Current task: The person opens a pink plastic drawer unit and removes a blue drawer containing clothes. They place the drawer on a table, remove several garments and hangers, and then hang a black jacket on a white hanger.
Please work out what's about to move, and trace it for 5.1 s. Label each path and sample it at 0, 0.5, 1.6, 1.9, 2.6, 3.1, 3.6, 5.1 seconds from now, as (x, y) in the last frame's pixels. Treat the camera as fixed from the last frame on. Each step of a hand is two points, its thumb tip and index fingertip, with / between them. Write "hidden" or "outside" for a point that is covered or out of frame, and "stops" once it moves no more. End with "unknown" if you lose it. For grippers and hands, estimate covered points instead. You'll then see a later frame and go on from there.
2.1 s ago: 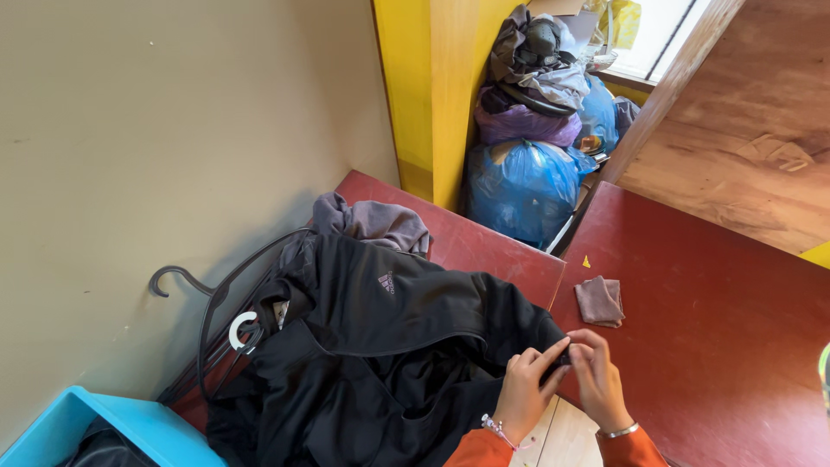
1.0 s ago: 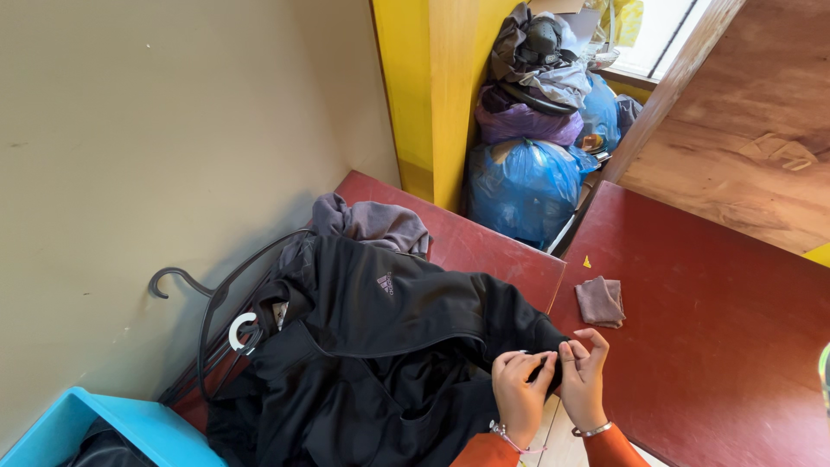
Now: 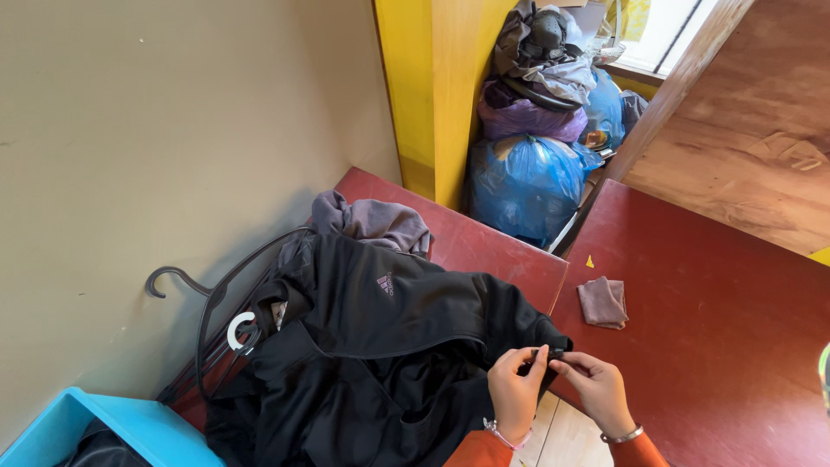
left hand: (545, 351)/(541, 354) (557, 347)/(550, 349) (585, 340)/(582, 340) (589, 348)/(587, 349) (597, 357)/(593, 357) (585, 351)/(587, 351) (595, 355)/(599, 350) (581, 360)/(590, 360)
right hand: (559, 364)/(557, 359) (573, 357)/(577, 350) (603, 362)/(601, 353) (607, 363)/(604, 355) (618, 367)/(613, 357) (601, 377)/(594, 360) (612, 362)/(601, 361) (608, 360)/(600, 364)

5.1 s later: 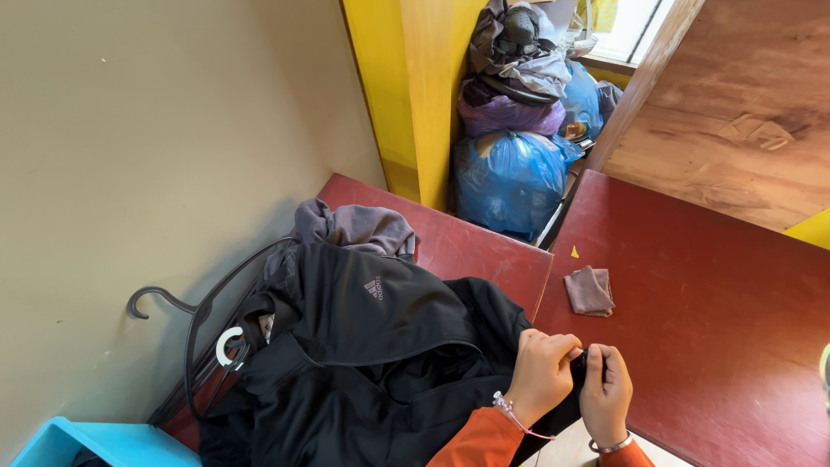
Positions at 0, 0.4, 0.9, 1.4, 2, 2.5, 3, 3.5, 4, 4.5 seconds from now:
left hand: (568, 353)/(576, 353) (571, 354)/(573, 357) (578, 357)/(579, 357) (577, 358)/(578, 362) (577, 357)/(579, 360) (570, 359)/(574, 360) (589, 360)/(587, 361) (576, 340)/(572, 342) (573, 337)/(570, 342) (563, 291)/(557, 296)
right hand: (595, 351)/(587, 355) (597, 353)/(590, 357) (603, 354)/(594, 356) (602, 353)/(594, 355) (600, 351)/(594, 352) (596, 350)/(589, 352) (610, 344)/(595, 347) (598, 350)/(589, 345) (580, 352)/(575, 342) (561, 363)/(559, 358)

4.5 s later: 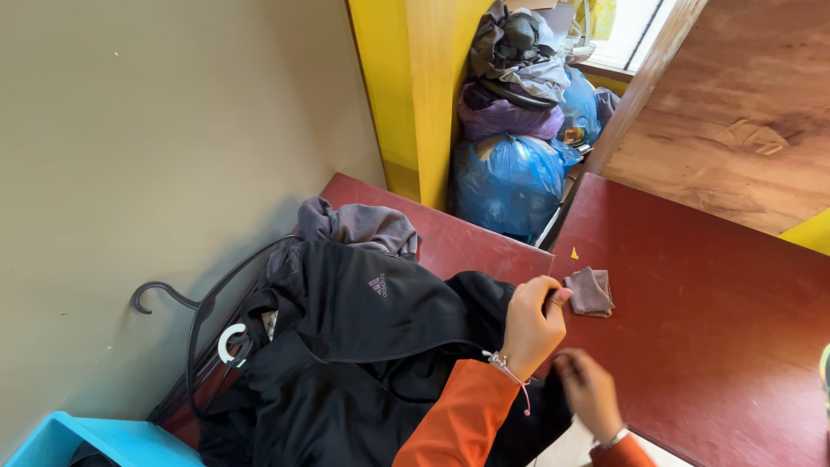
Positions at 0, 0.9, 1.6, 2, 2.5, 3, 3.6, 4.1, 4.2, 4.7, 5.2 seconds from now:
left hand: (565, 290)/(559, 296) (555, 331)/(559, 321) (562, 338)/(564, 332) (555, 329)/(559, 324) (551, 340)/(558, 334) (556, 350)/(561, 342) (559, 357)/(564, 351) (565, 362)/(567, 357) (566, 362)/(569, 358) (572, 343)/(566, 344) (569, 345)/(551, 349)
right hand: (561, 364)/(559, 359) (573, 343)/(564, 351) (574, 345)/(565, 348) (576, 353)/(568, 347) (581, 365)/(586, 333) (575, 364)/(581, 316) (580, 357)/(586, 323) (585, 357)/(582, 349) (586, 354)/(584, 346) (586, 343)/(580, 332) (584, 335)/(571, 327)

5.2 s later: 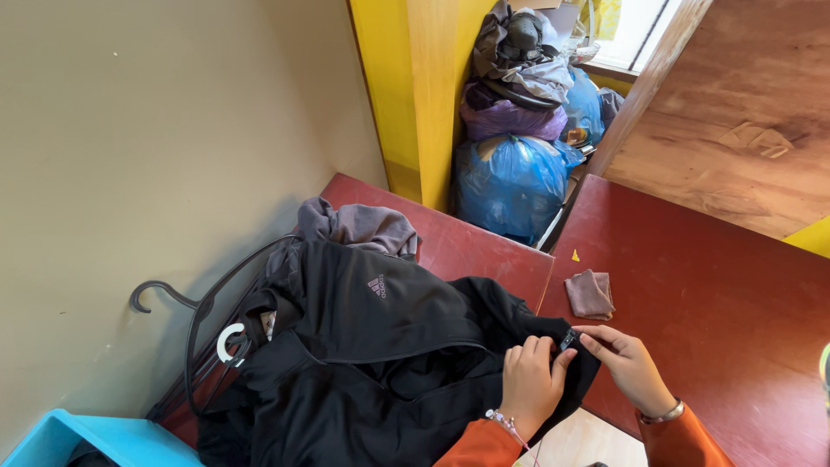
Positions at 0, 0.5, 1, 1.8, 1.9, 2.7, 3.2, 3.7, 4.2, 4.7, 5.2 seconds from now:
black Adidas zip jacket: (383, 358) (380, 361) (385, 358) (383, 356) (383, 356) (386, 356) (384, 353) (389, 348) (390, 351) (396, 351) (401, 351)
left hand: (572, 350)/(554, 354) (569, 346)/(564, 351) (579, 340)/(576, 346) (586, 339)/(581, 343) (585, 338)/(580, 342) (584, 336)/(579, 341) (612, 318)/(598, 323) (596, 317)/(585, 324) (592, 309)/(584, 321) (573, 319)/(565, 329) (550, 327)/(540, 333)
right hand: (587, 339)/(575, 331) (584, 327)/(571, 326) (582, 306)/(579, 317) (586, 299)/(599, 317) (580, 299)/(598, 318) (586, 286)/(597, 305) (598, 284)/(615, 316) (594, 276)/(608, 302) (618, 308)/(606, 307) (636, 294)/(631, 290) (627, 293)/(617, 296)

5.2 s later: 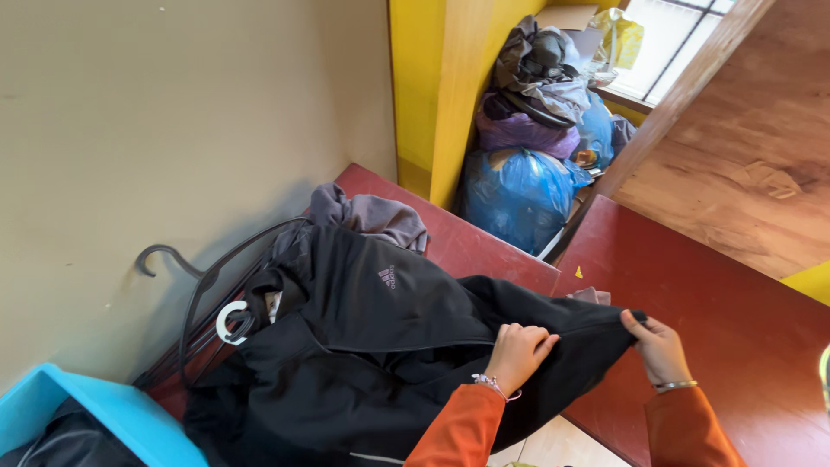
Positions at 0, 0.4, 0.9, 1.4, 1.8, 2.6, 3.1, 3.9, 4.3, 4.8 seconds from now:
black Adidas zip jacket: (399, 348) (413, 346) (394, 362) (408, 350) (406, 345) (399, 322) (406, 307) (402, 309) (403, 311) (392, 312)
white plastic hanger: (230, 327) (230, 327) (230, 327) (230, 327) (230, 327) (230, 327) (230, 327) (291, 317) (271, 293) (269, 313)
bunch of black hangers: (214, 282) (214, 282) (214, 282) (214, 282) (214, 282) (214, 282) (214, 282) (214, 282) (228, 304) (229, 311)
left hand: (555, 338)/(543, 344) (466, 355)/(456, 358) (321, 361)/(290, 351) (309, 390)/(286, 396) (299, 393)/(268, 386) (259, 407)/(264, 409) (284, 395)/(293, 377) (283, 403)/(277, 408) (285, 388)/(280, 390) (279, 385)/(269, 381)
right hand: (630, 314)/(619, 316) (644, 305)/(636, 315) (575, 311)/(610, 290) (435, 377)/(430, 338) (401, 377)/(393, 365) (324, 372)/(280, 376) (333, 375)/(290, 359) (300, 356)/(289, 343) (275, 311)/(259, 302) (286, 344)/(252, 337)

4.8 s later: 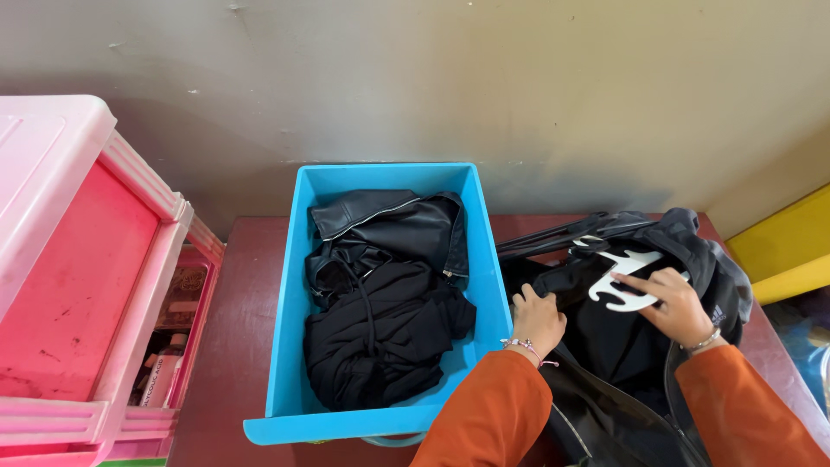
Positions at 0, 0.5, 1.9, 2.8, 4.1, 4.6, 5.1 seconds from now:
black Adidas zip jacket: (633, 353) (637, 376) (637, 376) (637, 376) (637, 376) (635, 376) (640, 371)
white plastic hanger: (629, 270) (639, 263) (639, 218) (641, 194) (818, 282) (693, 277) (623, 287)
bunch of black hangers: (571, 236) (579, 247) (578, 228) (615, 200) (568, 217) stops
left hand: (559, 314)/(551, 304) (539, 257)/(537, 241) (532, 237)/(529, 234) (582, 218)/(565, 221) (544, 219)/(533, 210) (548, 296)/(536, 298) (600, 291)/(588, 294)
right hand: (627, 301)/(616, 274) (621, 327)/(617, 295) (601, 319)/(609, 288) (602, 319)/(613, 284) outside outside/(790, 299) (717, 293)/(671, 281)

